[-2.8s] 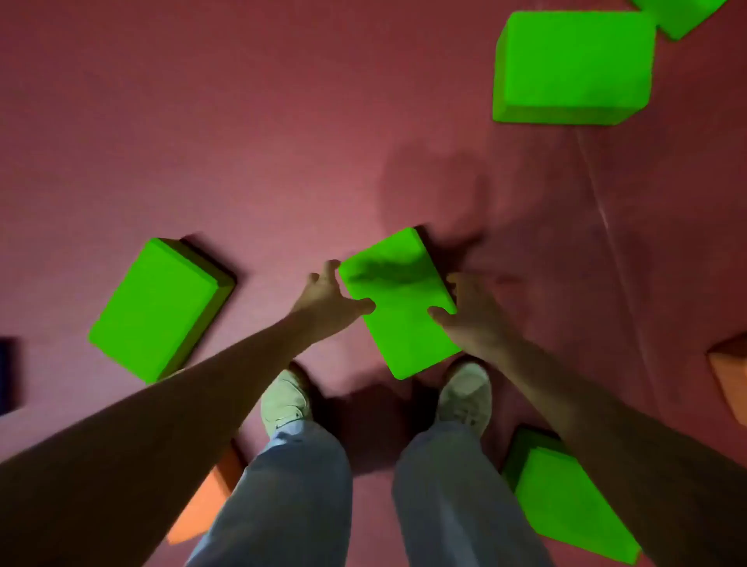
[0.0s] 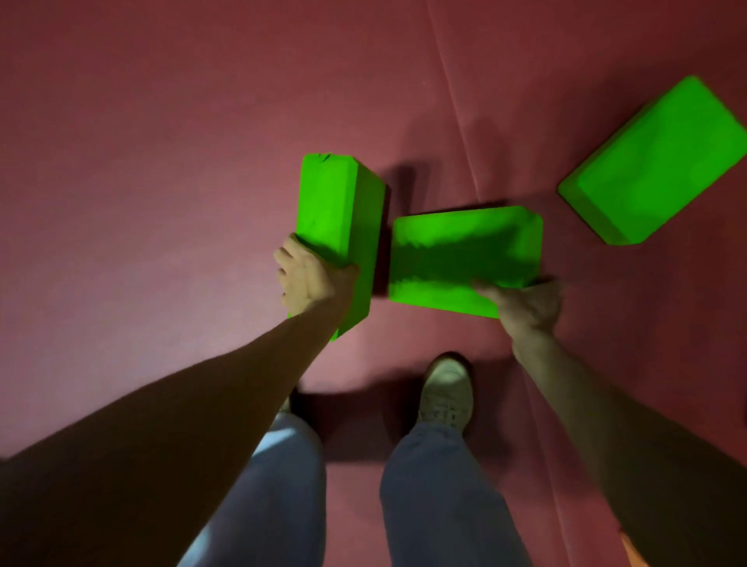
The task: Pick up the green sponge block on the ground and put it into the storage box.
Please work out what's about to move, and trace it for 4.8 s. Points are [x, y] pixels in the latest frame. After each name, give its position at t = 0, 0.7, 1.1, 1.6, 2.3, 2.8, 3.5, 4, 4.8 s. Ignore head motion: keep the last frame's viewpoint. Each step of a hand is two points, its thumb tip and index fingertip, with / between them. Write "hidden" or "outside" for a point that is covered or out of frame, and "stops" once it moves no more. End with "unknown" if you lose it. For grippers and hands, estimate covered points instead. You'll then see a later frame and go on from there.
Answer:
green sponge block: [338, 240] outside hidden hidden hidden outside outside outside outside
green sponge block: [465, 260] outside hidden hidden hidden outside outside outside outside

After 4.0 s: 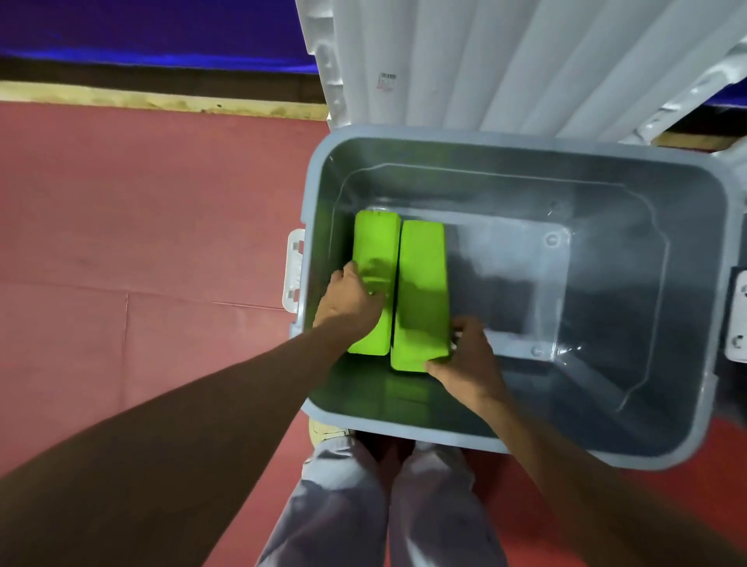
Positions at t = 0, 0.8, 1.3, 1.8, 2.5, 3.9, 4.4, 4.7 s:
green sponge block: [373, 281] [367, 297] [367, 297] hidden hidden hidden hidden hidden
green sponge block: [421, 295] [453, 305] [453, 305] hidden hidden hidden hidden hidden

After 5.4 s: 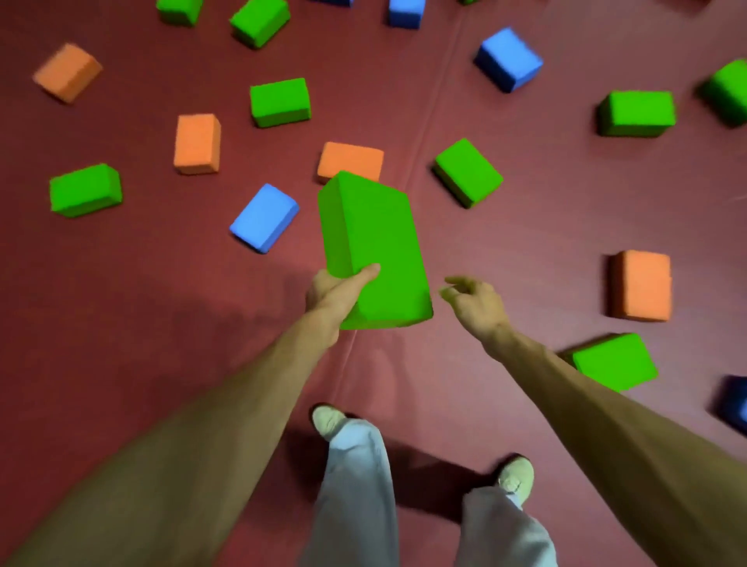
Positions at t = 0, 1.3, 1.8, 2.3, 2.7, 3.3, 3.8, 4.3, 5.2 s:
green sponge block: [372, 251] [585, 295] [531, 312] [528, 317] [579, 309] outside outside outside outside
green sponge block: [613, 362] [613, 362] [606, 367] [606, 362] [690, 358] outside outside outside outside
left hand: [383, 264]/[363, 273] [642, 314]/[608, 291] [577, 333]/[552, 314] [575, 337]/[551, 318] [647, 332]/[615, 307] outside unknown
right hand: [442, 291]/[442, 283] [673, 374]/[672, 376] [589, 379]/[603, 402] [594, 364]/[595, 385] [699, 359]/[690, 376] outside unknown

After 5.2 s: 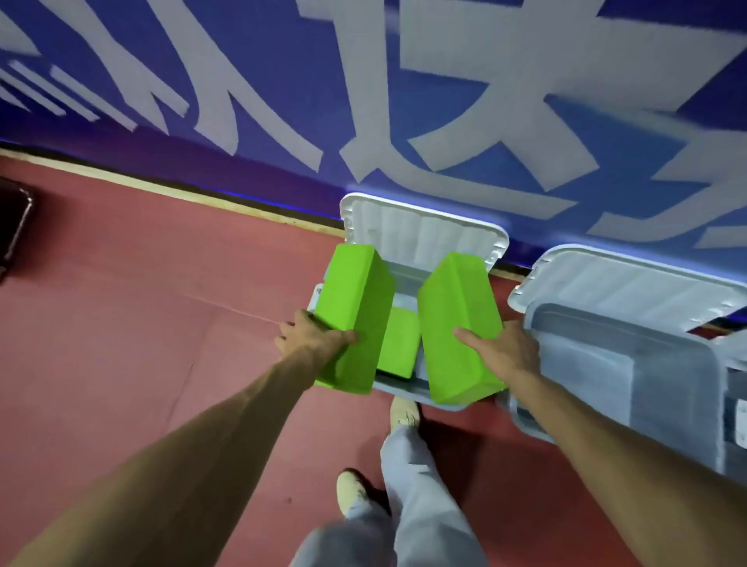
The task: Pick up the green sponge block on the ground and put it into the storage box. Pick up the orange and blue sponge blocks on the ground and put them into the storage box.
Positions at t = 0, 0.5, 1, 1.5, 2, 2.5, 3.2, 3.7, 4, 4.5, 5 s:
green sponge block: [354, 317] [375, 328] [358, 338] [365, 335] [365, 335] [365, 335] hidden hidden hidden hidden hidden
green sponge block: [460, 330] [454, 343] [443, 353] [437, 350] [437, 350] [437, 350] hidden hidden hidden hidden hidden
left hand: [361, 332]/[314, 321] [391, 321]/[359, 306] [377, 330]/[351, 321] [386, 316]/[378, 307] [425, 268]/[429, 274] outside unknown
right hand: [448, 323]/[496, 334] [437, 336]/[466, 336] [420, 344]/[447, 346] [427, 334]/[437, 329] [463, 320]/[463, 321] outside unknown

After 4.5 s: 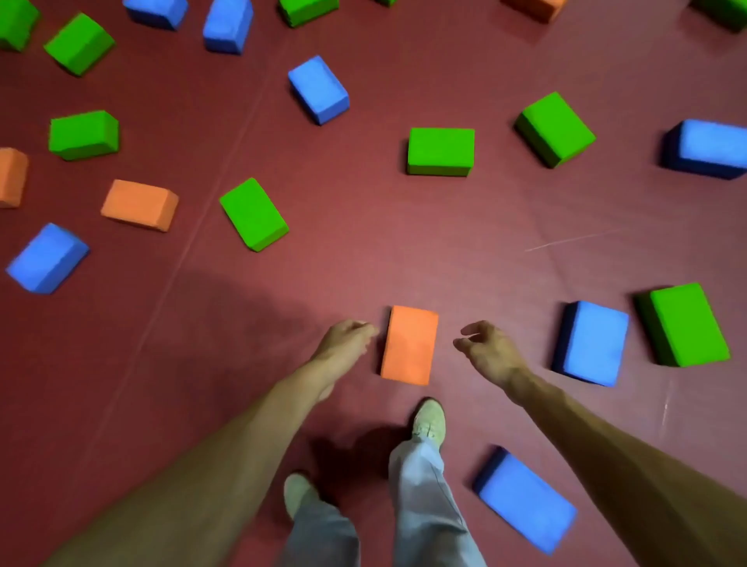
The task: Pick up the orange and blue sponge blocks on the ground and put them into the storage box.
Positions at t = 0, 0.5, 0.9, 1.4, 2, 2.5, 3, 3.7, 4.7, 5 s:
orange sponge block: [410, 344] [410, 344] [407, 345] [408, 346] [422, 355] [467, 392] [484, 422] [470, 396] outside outside
blue sponge block: [525, 499] [525, 499] [525, 499] [525, 499] [525, 499] [525, 499] [525, 503] [549, 453] outside outside
left hand: [374, 329]/[378, 330] [399, 347]/[399, 342] [395, 358]/[384, 354] [386, 359]/[370, 348] [418, 376]/[395, 359] [480, 437]/[452, 402] [482, 465]/[473, 427] [491, 456]/[456, 418] outside unknown
right hand: [454, 341]/[460, 336] [432, 360]/[440, 354] [414, 370]/[419, 363] [413, 375]/[421, 369] [438, 398]/[441, 386] [505, 486]/[499, 496] [501, 489]/[493, 495] [538, 481]/[559, 484] outside unknown

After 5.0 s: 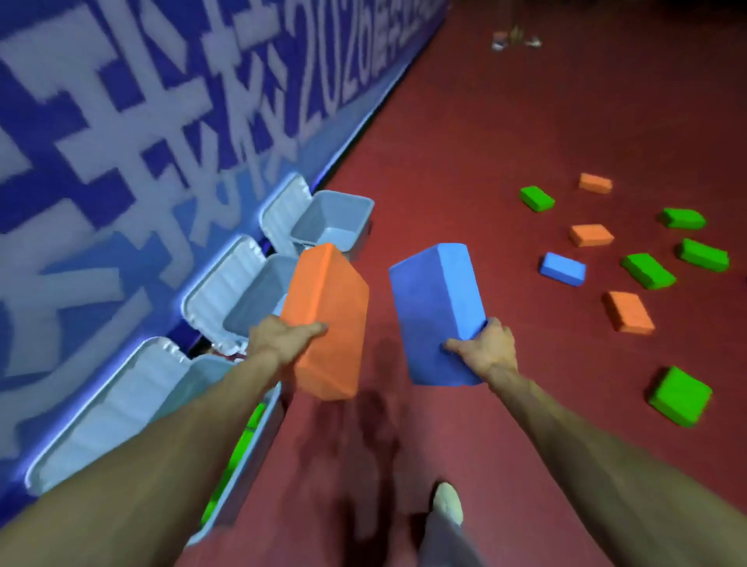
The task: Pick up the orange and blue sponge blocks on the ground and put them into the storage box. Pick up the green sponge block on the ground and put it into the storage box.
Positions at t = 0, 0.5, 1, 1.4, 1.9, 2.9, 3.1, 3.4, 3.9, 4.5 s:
orange sponge block: [326, 320] [160, 352] [120, 417] [165, 436] [217, 445] [220, 451] [220, 451] [220, 451] hidden hidden
blue sponge block: [438, 313] [273, 286] [210, 315] [209, 352] [234, 390] [245, 413] [245, 413] [245, 413] hidden hidden
left hand: [330, 322]/[300, 338] [170, 322]/[133, 355] [108, 378]/[91, 421] [142, 407]/[144, 441] [198, 446]/[202, 451] [120, 384]/[124, 384] [116, 336]/[125, 339] [212, 294]/[217, 297] [484, 340]/[489, 346] [723, 328]/[729, 333]
right hand: [441, 343]/[479, 333] [280, 292]/[298, 279] [201, 307]/[225, 291] [189, 346]/[211, 330] [218, 383]/[230, 374] [187, 346]/[187, 350] [173, 315]/[172, 321] [261, 293]/[260, 297] [548, 375]/[550, 378] outside

